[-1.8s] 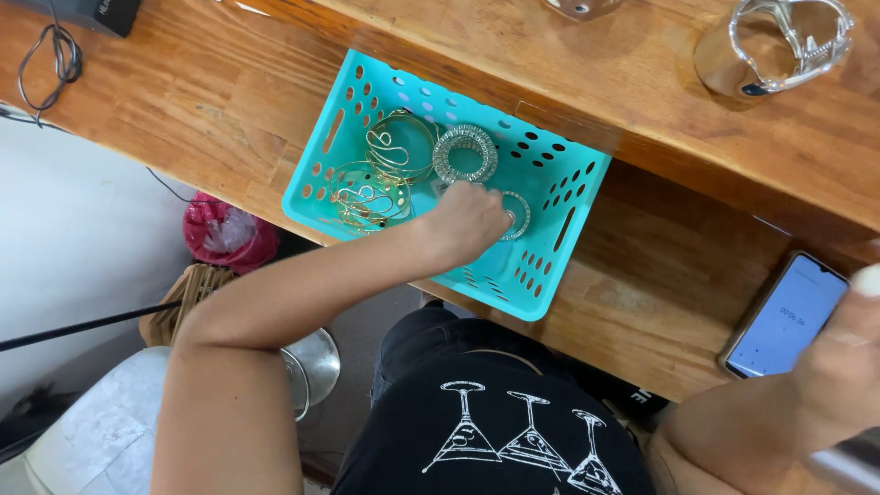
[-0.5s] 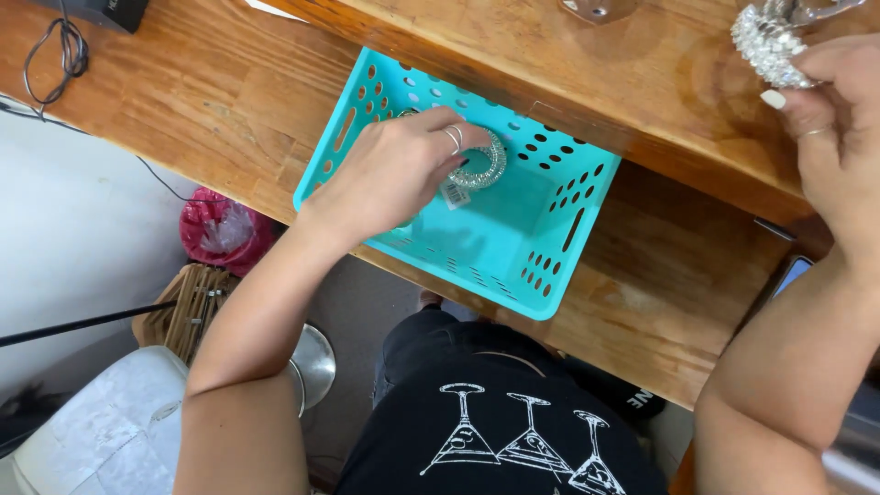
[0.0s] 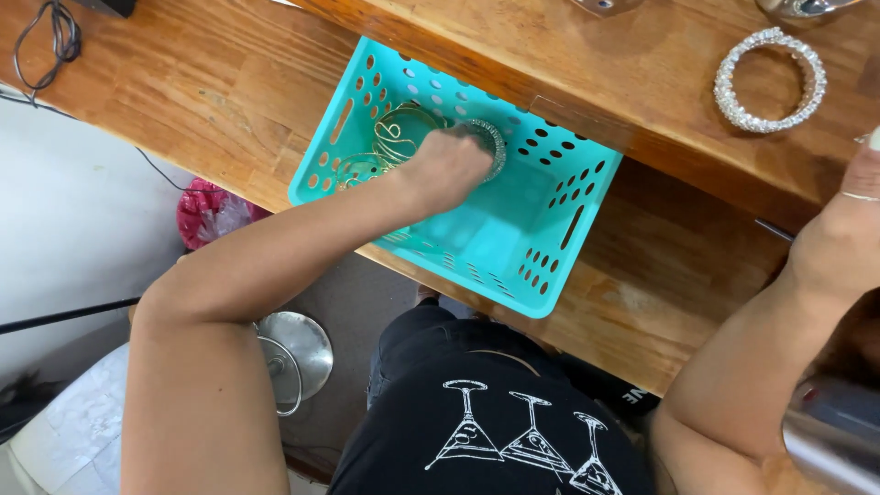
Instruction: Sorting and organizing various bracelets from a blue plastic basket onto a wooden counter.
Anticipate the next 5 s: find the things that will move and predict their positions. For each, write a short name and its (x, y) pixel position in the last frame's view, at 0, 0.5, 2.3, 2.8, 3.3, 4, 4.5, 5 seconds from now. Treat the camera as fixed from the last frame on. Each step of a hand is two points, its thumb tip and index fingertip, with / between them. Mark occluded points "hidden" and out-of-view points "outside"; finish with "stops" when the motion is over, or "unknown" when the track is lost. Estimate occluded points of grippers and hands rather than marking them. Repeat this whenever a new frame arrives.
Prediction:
wide coiled rhinestone bracelet: (477, 148) (523, 180) (806, 57) stops
rhinestone bracelet: hidden (481, 146) (644, 327) (875, 133) (860, 128) stops
rhinestone bracelet: hidden hidden (481, 147) (481, 147) (473, 147) (603, 287) hidden hidden
gold wire swirl arm cuff: (400, 135) (400, 135) (400, 135) (400, 135) (400, 135) (400, 135) (400, 135) (389, 117)
left hand: (457, 171)/(463, 177) (519, 196)/(513, 187) (604, 326)/(614, 311) (500, 254)/(508, 201) (451, 168)/(462, 174) (554, 303)/(568, 297) (515, 255)/(527, 233) (425, 137)/(440, 140)

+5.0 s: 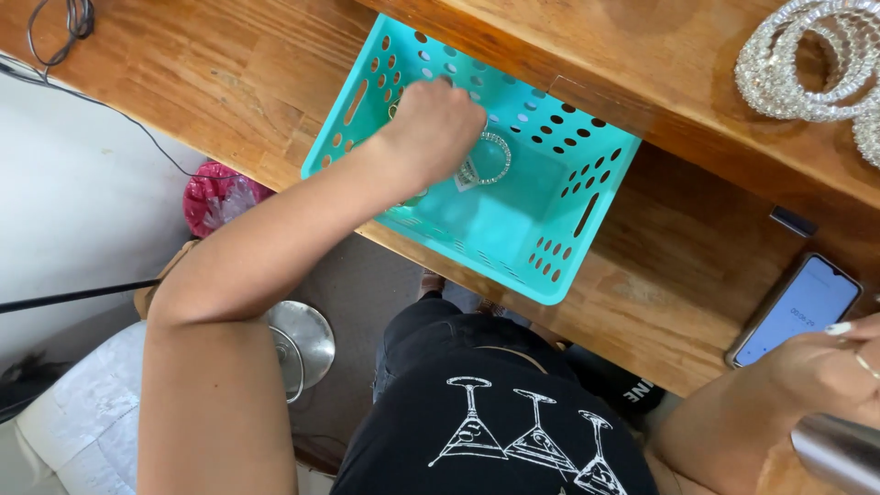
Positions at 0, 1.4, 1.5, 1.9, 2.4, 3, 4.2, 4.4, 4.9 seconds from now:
gold wire swirl arm cuff: (400, 113) (587, 188) (590, 196) (590, 176) (661, 249) (649, 189) stops
gold wire swirl arm cuff: (410, 199) (510, 250) (519, 259) (499, 243) (483, 189) (529, 218) (630, 284) (607, 256) (607, 251)
wide polished gold cuff: hidden (428, 125) (428, 125) (428, 125) (428, 125) (428, 125) (430, 89) (436, 94) (617, 293)
left hand: (435, 134)/(450, 137) (561, 205)/(576, 190) (580, 209)/(594, 194) (524, 186)/(514, 215) (446, 122)/(464, 163) (503, 161)/(512, 192) (415, 124)/(421, 119) (410, 136)/(423, 140) (552, 276)/(540, 292)

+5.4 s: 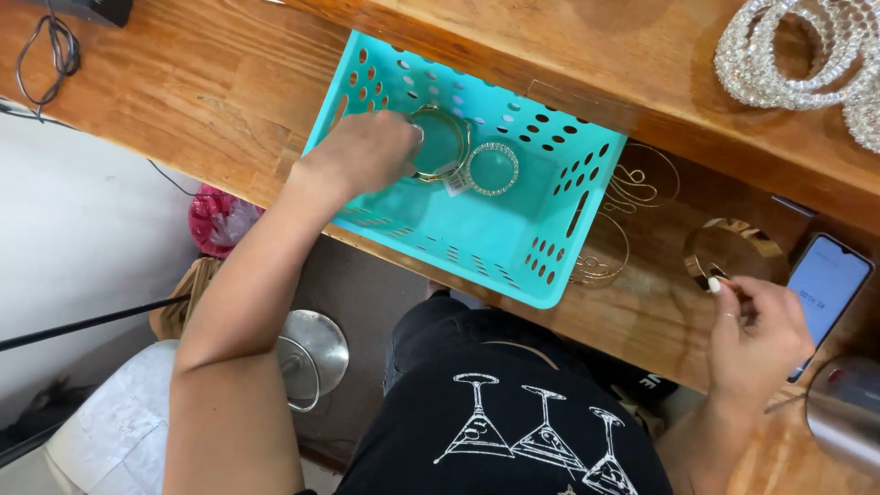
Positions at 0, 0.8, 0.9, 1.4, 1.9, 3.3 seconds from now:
wide polished gold cuff: (733, 256) (710, 211) stops
wavy gold cuff: (435, 144) (467, 189) (510, 204) (649, 231) (668, 291) (692, 284)
split-band gold bangle: (439, 140) (470, 161) (501, 166) (453, 165) (496, 196) (736, 223)
left hand: (407, 165)/(405, 154) (469, 193)/(470, 180) (492, 200)/(497, 184) (452, 163)/(460, 175) (463, 177)/(454, 216) (548, 225)/(534, 155)
right hand: (720, 282)/(722, 287) (652, 265)/(650, 261) (594, 264)/(589, 246) (640, 299)/(623, 291) (665, 333)/(675, 325) (726, 247)/(731, 249)

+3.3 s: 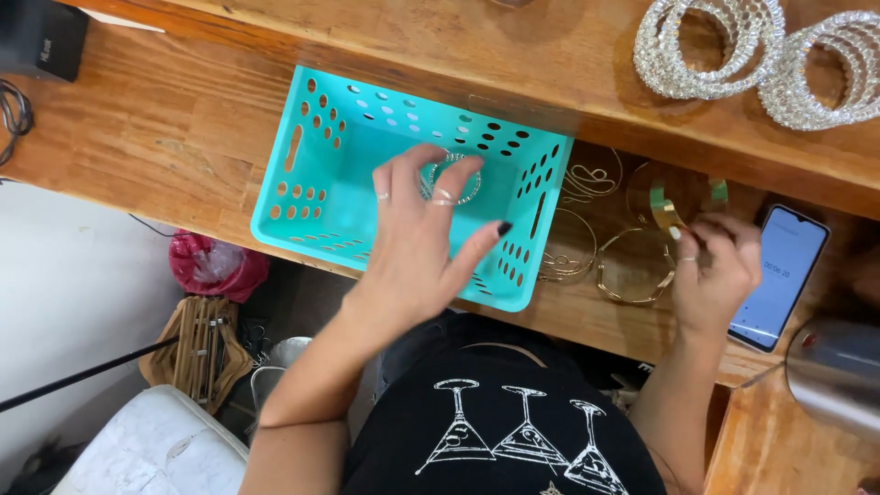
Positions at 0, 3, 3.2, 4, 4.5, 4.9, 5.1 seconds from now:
wide coiled rhinestone bracelet: (720, 36) (720, 36) (720, 36) (720, 36) (720, 36) (711, 39) (700, 39)
right hand: (682, 227)/(687, 228) (637, 317)/(636, 309) (578, 322)/(577, 311) (501, 329)/(496, 300) (548, 324)/(542, 293) (586, 316)/(584, 295) (582, 318)/(579, 298)

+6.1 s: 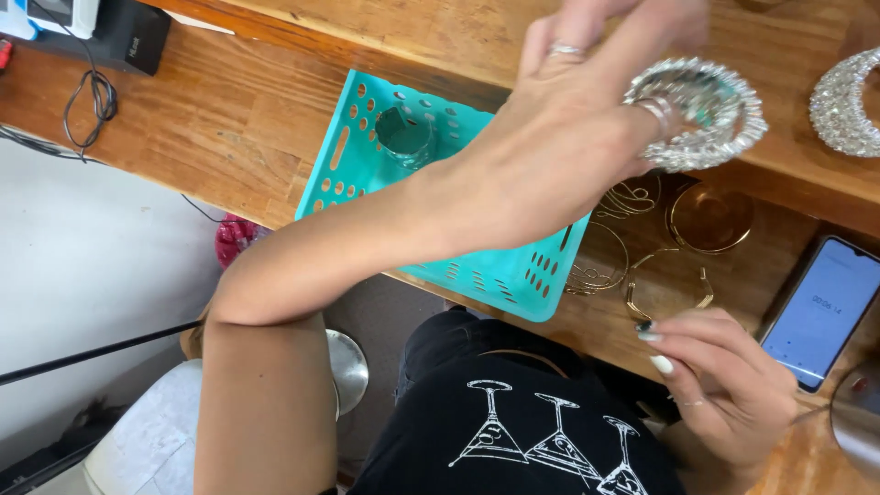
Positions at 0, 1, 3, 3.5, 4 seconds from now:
rhinestone bracelet: (685, 121) (450, 166) stops
wide coiled rhinestone bracelet: (701, 110) (465, 168) stops
silver openwork cuff: outside outside (375, 203) (371, 194) (371, 194)
pale gold textured cuff: outside outside outside outside (800, 193)
left hand: (665, 132)/(676, 99) (489, 254)/(501, 219) (355, 210)/(358, 221) (483, 255)/(490, 241) (407, 241)/(406, 219)
right hand: (658, 353)/(650, 342) outside/(870, 101) unknown

